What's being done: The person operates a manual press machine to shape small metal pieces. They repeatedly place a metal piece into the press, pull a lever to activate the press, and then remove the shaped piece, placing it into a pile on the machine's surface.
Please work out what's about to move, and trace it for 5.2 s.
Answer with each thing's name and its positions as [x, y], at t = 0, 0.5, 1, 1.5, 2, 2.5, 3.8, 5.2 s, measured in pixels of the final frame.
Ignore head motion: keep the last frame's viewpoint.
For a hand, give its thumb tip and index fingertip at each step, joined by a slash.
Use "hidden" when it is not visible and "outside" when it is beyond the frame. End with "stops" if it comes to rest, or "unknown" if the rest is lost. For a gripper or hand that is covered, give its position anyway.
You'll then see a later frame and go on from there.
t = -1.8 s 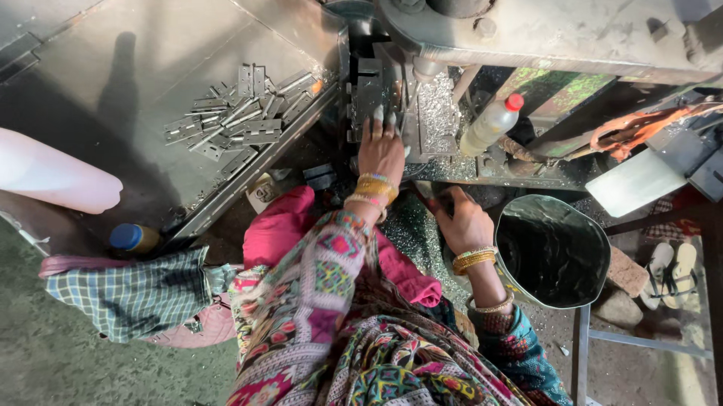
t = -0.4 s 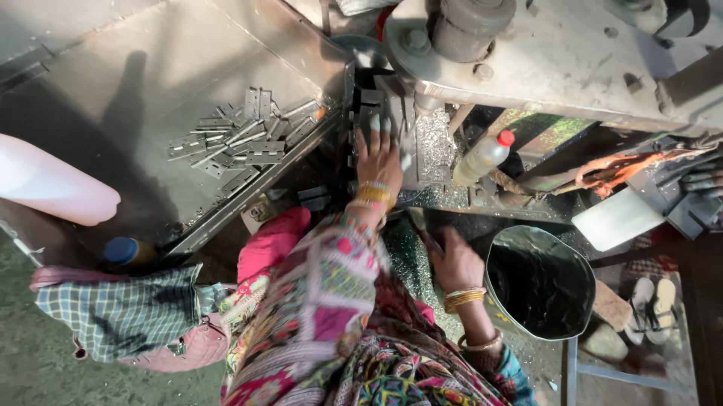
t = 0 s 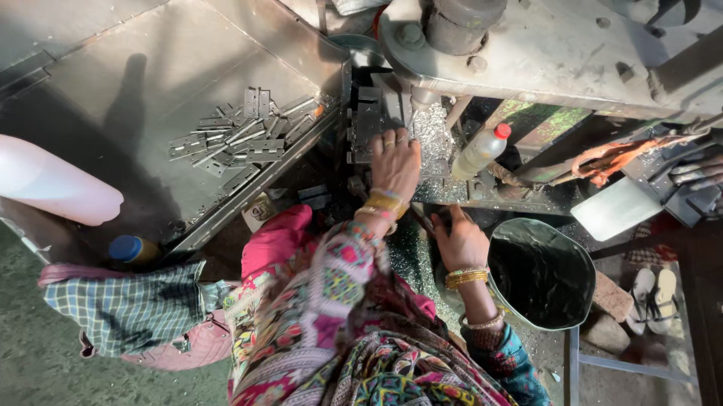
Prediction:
bent metal lever handle: [425, 221] [427, 215] [424, 233] [430, 231] [440, 217] [431, 222] [426, 213] [428, 246]
small steel hinge: [391, 129] [382, 129] [380, 120] [385, 109] [385, 99] [320, 111] hidden hidden
small steel hinge: hidden hidden hidden hidden hidden hidden [388, 128] [390, 112]
left hand: [413, 155]/[411, 146] [402, 160]/[396, 150] [393, 143]/[390, 138] [399, 134]/[396, 111] [403, 127]/[401, 112] [343, 139]/[337, 115] [399, 159]/[394, 156] [403, 133]/[398, 119]
right hand: [434, 216]/[448, 212] [426, 228]/[444, 224] [424, 245]/[435, 249] [430, 250]/[440, 251] [443, 237]/[451, 234] [440, 234]/[459, 231] [424, 226]/[444, 224] [424, 254]/[434, 248]

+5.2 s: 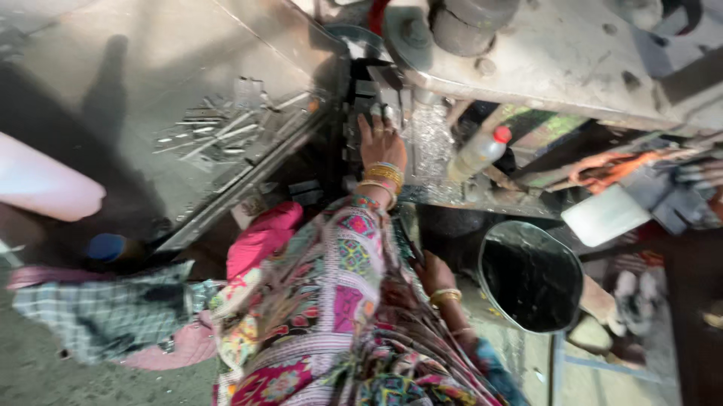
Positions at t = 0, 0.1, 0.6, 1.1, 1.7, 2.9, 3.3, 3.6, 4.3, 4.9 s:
bent metal lever handle: [416, 248] [416, 239] [415, 209] [419, 204] [416, 237] [416, 239] [421, 230] [418, 236] [422, 201] [424, 202]
small steel hinge: [384, 113] [386, 109] [388, 122] [379, 134] [383, 127] [385, 117] [387, 103] [368, 101] hidden hidden
left hand: [397, 135]/[391, 120] [396, 136]/[392, 128] [411, 152]/[407, 143] [388, 168]/[387, 157] [395, 151]/[392, 140] [396, 147]/[392, 135] [398, 139]/[397, 132] [381, 128]/[383, 118] [272, 95]/[270, 99] [368, 128]/[372, 118]
right hand: [412, 257]/[422, 250] [409, 255]/[418, 253] [425, 207]/[440, 206] [424, 209]/[440, 203] [412, 251]/[424, 251] [420, 257]/[428, 249] [427, 251]/[428, 250] [421, 255]/[430, 245] [437, 207]/[453, 212] [439, 214]/[456, 210]

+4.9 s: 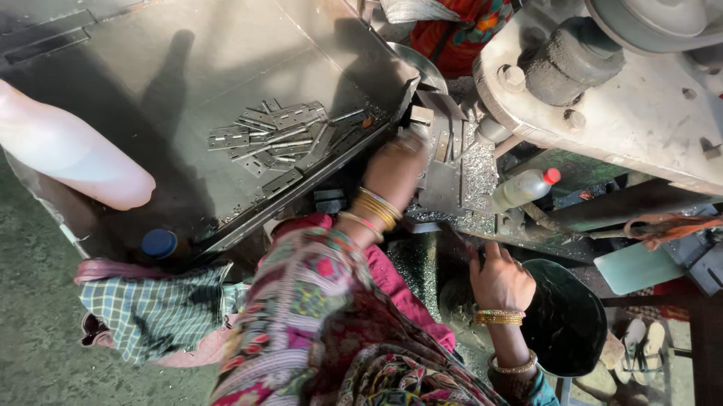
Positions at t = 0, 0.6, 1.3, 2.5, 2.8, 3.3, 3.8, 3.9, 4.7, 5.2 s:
bent metal lever handle: [458, 239] [460, 242] [455, 259] [439, 266] [441, 269] [464, 246] [465, 247] [463, 248] [438, 274] [440, 272]
small steel hinge: [416, 135] [431, 164] [426, 158] [425, 135] [431, 137] [425, 164] [431, 160] [422, 157] [421, 153] [423, 144]
left hand: [413, 160]/[418, 149] [440, 187]/[435, 181] [437, 179]/[431, 170] [437, 161]/[436, 141] [438, 166]/[438, 149] [437, 196]/[433, 186] [445, 178]/[447, 175] [428, 195]/[429, 190] [434, 185]/[431, 182] [430, 175]/[429, 174]
right hand: [472, 255]/[490, 252] [471, 251]/[490, 253] [461, 281]/[462, 275] [443, 287]/[449, 284] [445, 288]/[449, 286] [468, 259]/[489, 256] [463, 257]/[483, 253] [464, 262]/[480, 257] [431, 285]/[439, 285] [432, 283]/[441, 292]

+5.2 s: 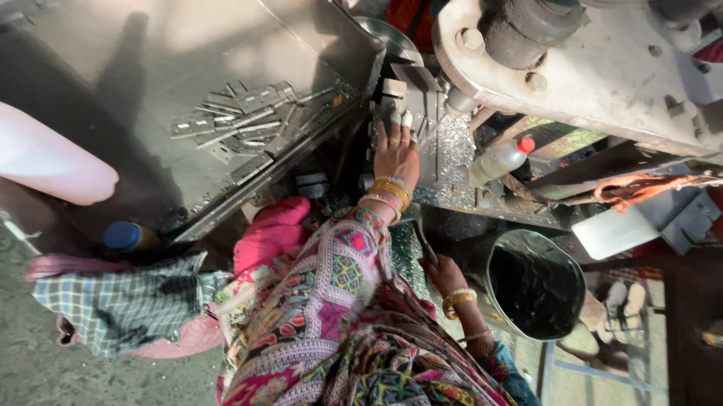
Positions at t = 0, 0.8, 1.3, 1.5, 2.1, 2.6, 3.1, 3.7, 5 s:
bent metal lever handle: [426, 246] [429, 244] [441, 220] [439, 217] [438, 216] [441, 217] [444, 217] [440, 235] [435, 238]
small steel hinge: [401, 117] [403, 100] [276, 108] hidden hidden hidden hidden hidden hidden
small steel hinge: hidden hidden hidden [275, 110] [448, 209] [456, 212] [412, 147] [401, 129] [406, 114]
left hand: [410, 148]/[410, 147] [424, 133]/[418, 118] [298, 127]/[288, 116] [291, 128]/[288, 125] [441, 213]/[435, 204] [451, 219]/[451, 208] [420, 178]/[419, 168] [416, 158]/[409, 150] [414, 143]/[414, 135]
right hand: [419, 258]/[429, 266] [426, 256]/[434, 254] [456, 232]/[473, 233] [451, 231]/[470, 228] [456, 227]/[463, 218] [469, 224]/[477, 220] [448, 223]/[469, 207] [442, 252]/[453, 251] [440, 255]/[447, 255]

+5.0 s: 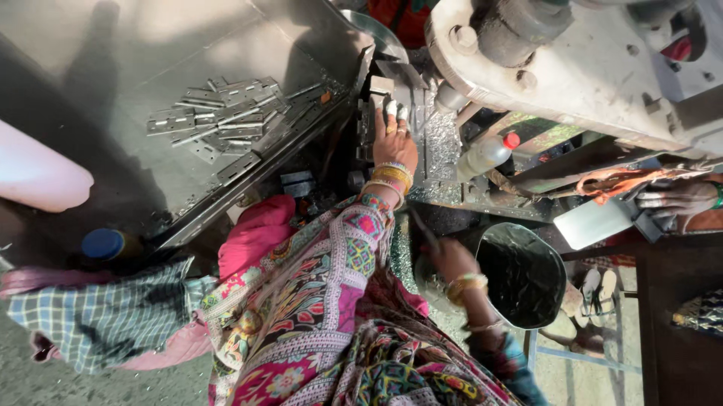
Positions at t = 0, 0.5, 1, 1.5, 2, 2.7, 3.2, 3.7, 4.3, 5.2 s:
bent metal lever handle: [427, 235] [433, 228] [437, 213] [432, 212] [426, 239] [419, 243] [419, 239] [433, 219] stops
small steel hinge: [398, 111] [394, 121] [406, 134] [390, 134] [388, 127] [391, 113] [389, 96] hidden hidden hidden
left hand: [406, 140]/[406, 132] [416, 158]/[402, 138] [421, 162]/[418, 159] [404, 166]/[401, 161] [405, 156]/[398, 148] [407, 147]/[402, 139] [403, 134]/[401, 122] [259, 109]/[253, 95] [262, 119]/[257, 113] [285, 98]/[282, 89]
right hand: [432, 251]/[438, 251] [435, 244]/[452, 242] [438, 216]/[457, 215] [436, 224]/[457, 211] [426, 256]/[440, 254] [422, 262]/[429, 256] [419, 259]/[428, 250] [446, 219]/[460, 221] [443, 221]/[457, 219] [439, 219]/[453, 216]

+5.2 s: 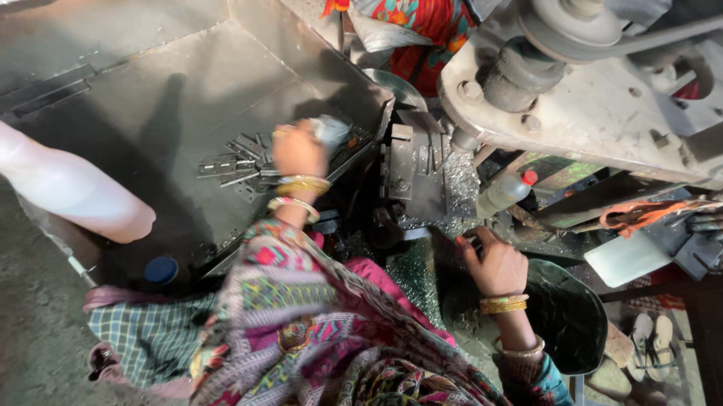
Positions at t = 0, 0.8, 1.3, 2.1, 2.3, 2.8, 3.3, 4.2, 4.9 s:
bent metal lever handle: [450, 241] [453, 237] [455, 235] [440, 265] [447, 251] [442, 263] [442, 265] [454, 243] [445, 237]
small steel hinge: [329, 131] [474, 233] [416, 153] [408, 158] [408, 148] [409, 150] [409, 147] [407, 191] [404, 166]
left hand: [313, 138]/[310, 131] [466, 234]/[467, 222] [419, 178]/[415, 160] [412, 185]/[411, 182] [419, 175]/[413, 170] [415, 177]/[414, 174] [420, 175]/[419, 168] [420, 209]/[421, 200] [416, 199]/[411, 188]
right hand: [459, 240]/[472, 236] [474, 244]/[468, 245] [469, 225]/[475, 220] [443, 280]/[442, 275] [449, 270]/[460, 272] [444, 278]/[450, 275] [442, 280]/[447, 272] [458, 263]/[476, 251] [452, 253]/[472, 252]

